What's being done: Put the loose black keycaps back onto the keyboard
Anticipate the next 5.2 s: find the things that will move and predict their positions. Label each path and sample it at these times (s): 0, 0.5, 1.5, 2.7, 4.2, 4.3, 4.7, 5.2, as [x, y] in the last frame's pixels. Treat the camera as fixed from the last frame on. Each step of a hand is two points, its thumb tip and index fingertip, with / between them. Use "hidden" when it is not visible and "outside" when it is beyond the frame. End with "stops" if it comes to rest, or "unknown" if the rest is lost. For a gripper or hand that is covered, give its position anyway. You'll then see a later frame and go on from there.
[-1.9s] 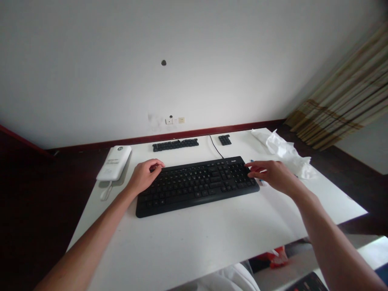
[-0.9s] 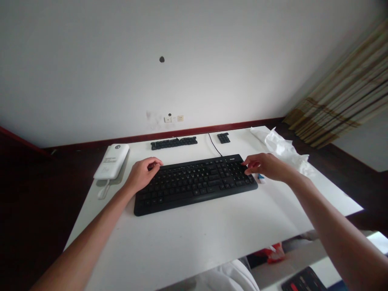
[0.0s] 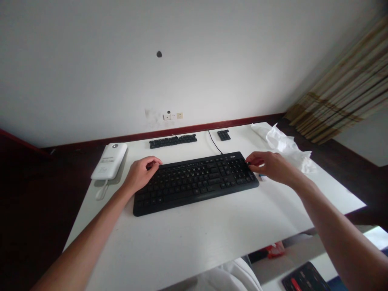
right hand: [250, 166]/[246, 164] [249, 163]/[246, 162] [247, 162]/[245, 164] [246, 163]/[244, 164] [244, 169]/[254, 170] stops

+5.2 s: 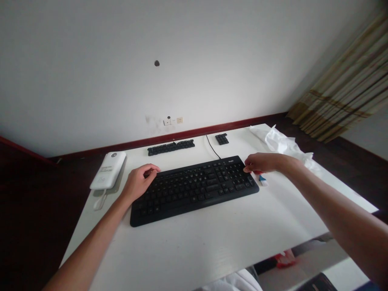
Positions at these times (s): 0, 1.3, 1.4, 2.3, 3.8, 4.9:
black keycap: [224, 134] [225, 133] [225, 133] [242, 153] [240, 160] [240, 157]
right hand: [244, 174]/[255, 173] [227, 137]/[222, 133] [227, 137]/[224, 133] [244, 156]/[240, 154] [241, 164]/[240, 164] [241, 164]/[237, 160]

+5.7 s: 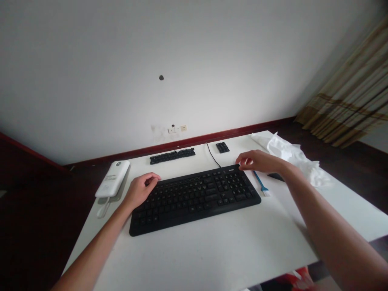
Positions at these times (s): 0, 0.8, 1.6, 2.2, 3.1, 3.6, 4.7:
black keyboard: [196, 198] [196, 198] [196, 198] [196, 198] [196, 198] [196, 192] [183, 182]
black keycap: [238, 164] hidden [227, 156] stops
left hand: [158, 178]/[160, 181] [157, 179]/[160, 182] [157, 178]/[160, 183] [157, 178]/[160, 182] [190, 231]/[193, 191] [181, 228]/[187, 181] [170, 208]/[179, 173]
right hand: [240, 167]/[237, 165] [225, 153]/[220, 152] [226, 160]/[218, 155] [226, 169]/[222, 164] [244, 172]/[243, 171] [238, 171]/[236, 168] [221, 165]/[224, 163]

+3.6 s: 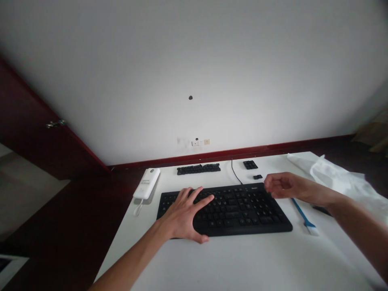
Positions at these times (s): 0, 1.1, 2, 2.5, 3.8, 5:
black keyboard: [222, 210] [208, 197] stops
left hand: [205, 246]/[212, 197] [194, 222]/[204, 187] [243, 199]/[248, 202] [244, 202]/[244, 201] [243, 200]/[244, 201] [240, 203]/[244, 202]
right hand: [272, 196]/[268, 192] [251, 185]/[254, 183] [264, 168]/[266, 171] [263, 170]/[265, 173] [261, 173]/[263, 176] [261, 173]/[263, 176]

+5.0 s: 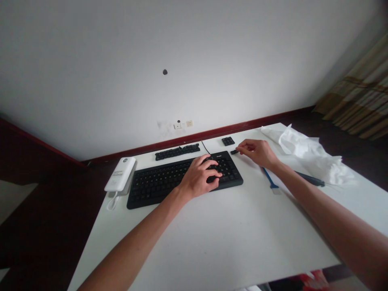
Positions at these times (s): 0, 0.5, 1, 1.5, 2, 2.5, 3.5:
dark keycap puller tool: [307, 178] [307, 178] [307, 178] [290, 151] [195, 123] [187, 148] [176, 133]
left hand: [217, 179]/[221, 177] [219, 178]/[222, 178] [219, 176]/[221, 176] [223, 172]/[225, 165] [200, 161]/[195, 138] [189, 152]/[185, 140] [185, 136]/[183, 135]
right hand: [236, 148]/[239, 150] [259, 147]/[257, 147] [301, 174]/[295, 167] [288, 158]/[289, 149] [207, 128]/[207, 117] [201, 151]/[199, 151] [180, 131]/[185, 134]

